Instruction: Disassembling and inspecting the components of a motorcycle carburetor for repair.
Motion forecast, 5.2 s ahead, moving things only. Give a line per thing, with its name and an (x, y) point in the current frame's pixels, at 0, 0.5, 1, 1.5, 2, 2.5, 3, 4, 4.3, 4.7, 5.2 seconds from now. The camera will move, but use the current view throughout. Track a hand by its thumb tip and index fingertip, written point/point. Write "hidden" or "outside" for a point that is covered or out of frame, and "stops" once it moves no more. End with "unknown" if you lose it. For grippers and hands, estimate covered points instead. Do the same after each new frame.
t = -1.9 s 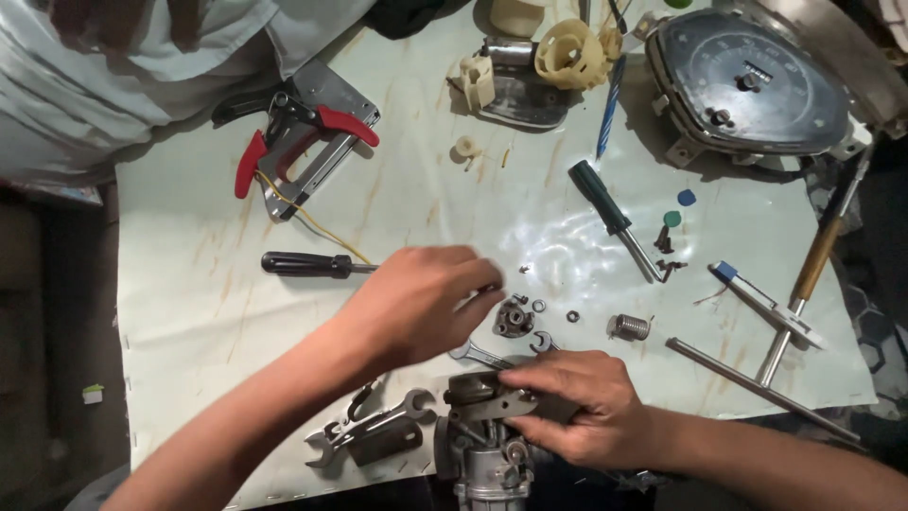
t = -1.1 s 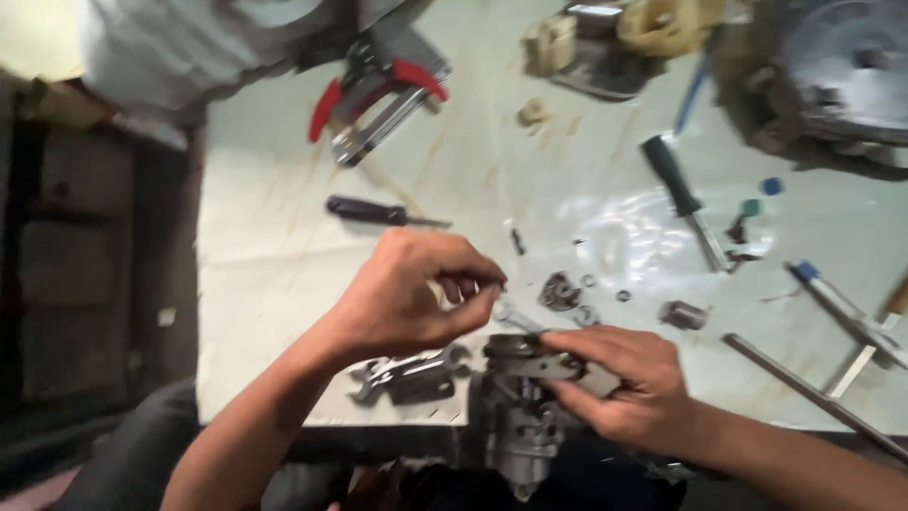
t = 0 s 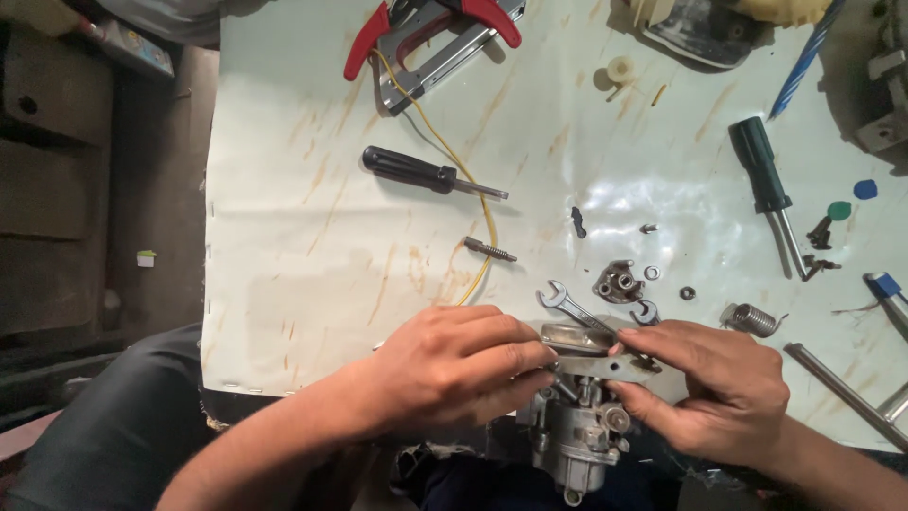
green-handled screwdriver: (770, 196) (770, 196) (770, 196) (770, 196) (770, 196) (770, 196) (795, 144) (428, 338) (444, 333) (474, 355) (517, 372)
metal carburetor: (579, 416) (580, 414) (580, 413) (577, 415) (576, 416) (594, 406) (585, 411) (545, 421) stops
small screw: hidden hidden (551, 363) (548, 366) (531, 357) (531, 357) (531, 357) (531, 357) (531, 357) hidden hidden
left hand: (539, 383)/(544, 356) (536, 382)/(565, 349) (558, 385)/(542, 341) (549, 377)/(556, 356) (516, 341)/(515, 283) (821, 179)/(777, 166) (838, 102)/(758, 135) (384, 352)/(413, 318) (414, 343)/(434, 315) (505, 376)/(470, 352) (533, 398)/(491, 344)
right hand: (613, 379)/(627, 325) (615, 379)/(629, 324) (615, 383)/(628, 327) (613, 386)/(627, 331) (606, 384)/(620, 328) (619, 384)/(632, 326) (609, 383)/(624, 331) (587, 383)/(602, 332) stops

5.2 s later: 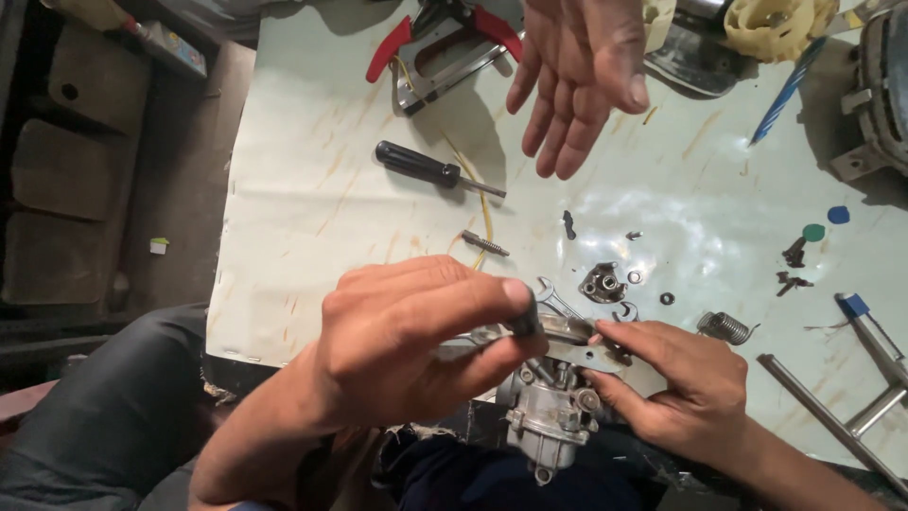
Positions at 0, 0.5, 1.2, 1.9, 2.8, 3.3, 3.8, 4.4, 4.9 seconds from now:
green-handled screwdriver: (526, 321) (520, 320) (512, 318) (505, 326) (499, 331) (499, 328) (497, 327) (501, 330) (503, 334)
left hand: (540, 336)/(508, 272) (535, 382)/(526, 322) (518, 332)/(477, 278) (502, 345)/(467, 279) (508, 356)/(459, 283) (498, 350)/(448, 279) (485, 345)/(446, 278) (485, 338)/(462, 284) (500, 360)/(473, 289)
right hand: (589, 370)/(603, 319) (592, 367)/(605, 318) (588, 374)/(603, 321) (591, 376)/(606, 325) (592, 381)/(606, 330) (591, 383)/(608, 331) (591, 378)/(608, 327) (590, 381)/(609, 329) (592, 385)/(612, 335)

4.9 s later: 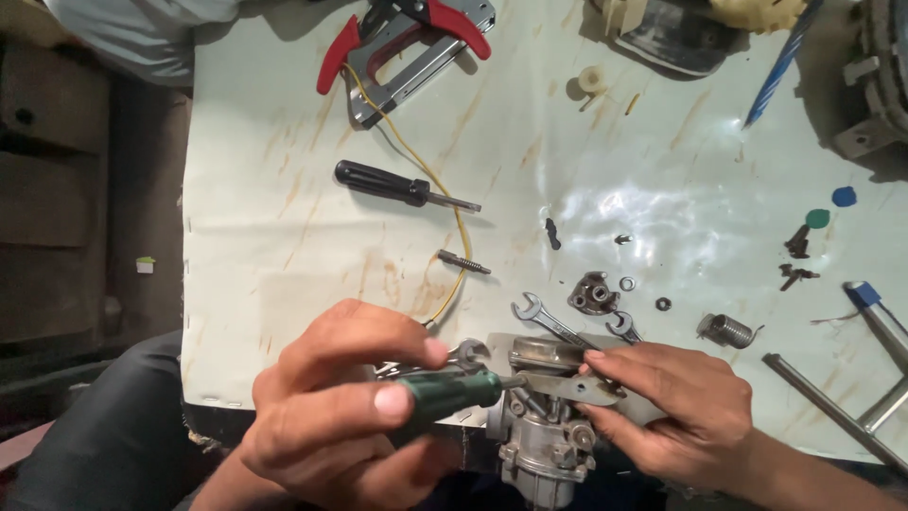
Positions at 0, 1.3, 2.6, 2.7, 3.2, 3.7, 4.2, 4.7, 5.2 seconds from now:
green-handled screwdriver: (463, 390) (465, 403) (473, 406) (474, 407) (477, 411) (485, 414) (479, 414) (471, 414) (469, 408)
left hand: (454, 431)/(405, 370) (466, 452)/(392, 412) (458, 439)/(408, 427) (475, 448)/(424, 436) (482, 450)/(418, 433) (487, 455)/(427, 432) (463, 456)/(428, 415) (451, 453)/(417, 414) (405, 452)/(405, 423)
right hand: (583, 403)/(599, 353) (590, 408)/(601, 356) (591, 411)/(607, 359) stops

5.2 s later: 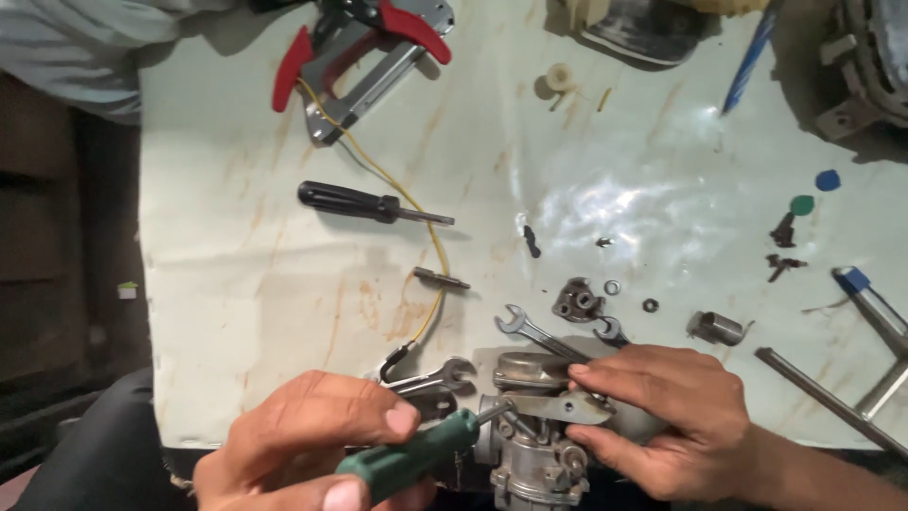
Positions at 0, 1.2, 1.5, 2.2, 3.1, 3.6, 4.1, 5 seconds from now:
green-handled screwdriver: (433, 446) (438, 270) (419, 235) (398, 246) (393, 265) (396, 269) (414, 290) (465, 353)
left hand: (368, 499)/(359, 474) (398, 261)/(366, 209) (384, 221)/(364, 186) (370, 235)/(348, 190) (383, 267)/(357, 218) (383, 272)/(354, 220) (374, 291)/(345, 238) (400, 348)/(374, 283)
right hand: (575, 427)/(582, 366) (575, 429)/(610, 353) (651, 325)/(656, 303) (610, 243)/(610, 227) (560, 409)/(556, 392) (586, 401)/(559, 389) (584, 434)/(572, 354) (579, 410)/(567, 367)

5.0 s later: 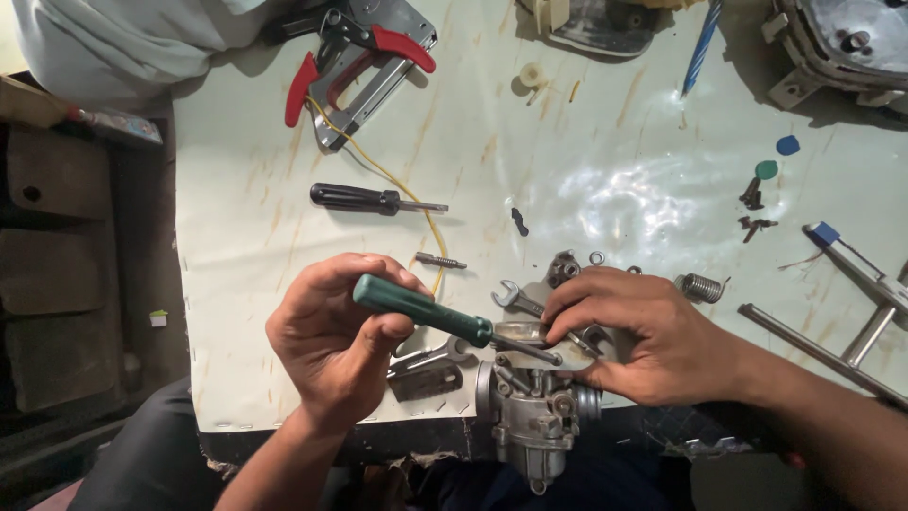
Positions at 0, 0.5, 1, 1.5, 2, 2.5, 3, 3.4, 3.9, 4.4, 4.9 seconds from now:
green-handled screwdriver: (457, 322) (492, 359) (569, 376) (525, 362) (532, 366) (533, 349) (521, 354) (517, 349) (517, 359) (521, 356) (525, 352)
left hand: (400, 319)/(376, 266) (480, 361)/(432, 288) (551, 378)/(555, 328) (519, 373)/(471, 311) (537, 392)/(506, 325) (528, 370)/(507, 315) (481, 348)/(493, 308) (499, 363)/(472, 310) (507, 381)/(455, 319) (502, 386)/(450, 320) (504, 377)/(458, 324)
right hand: (567, 382)/(552, 342) (567, 391)/(553, 347) (567, 392)/(557, 347) (566, 390)/(554, 349) (573, 392)/(553, 341) (574, 392)/(551, 341) (574, 395)/(550, 343) (575, 398)/(548, 343) stops

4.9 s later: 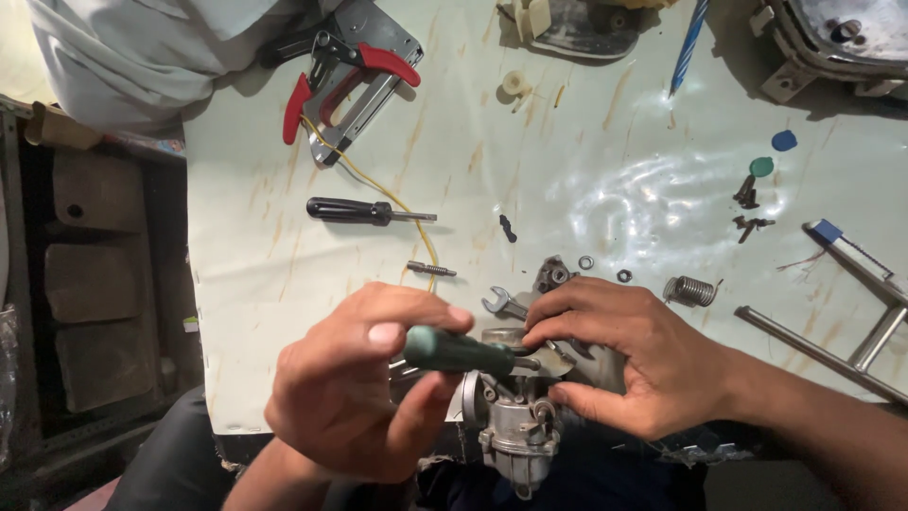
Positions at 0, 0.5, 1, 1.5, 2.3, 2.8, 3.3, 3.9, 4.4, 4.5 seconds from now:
left hand: (460, 379)/(402, 330) (458, 372)/(405, 324) (458, 369)/(401, 308) (452, 368)/(393, 303) (478, 401)/(410, 331) (472, 407)/(406, 343) (462, 384)/(398, 341) (461, 377)/(395, 335) (461, 377)/(396, 339) (449, 374)/(387, 333)

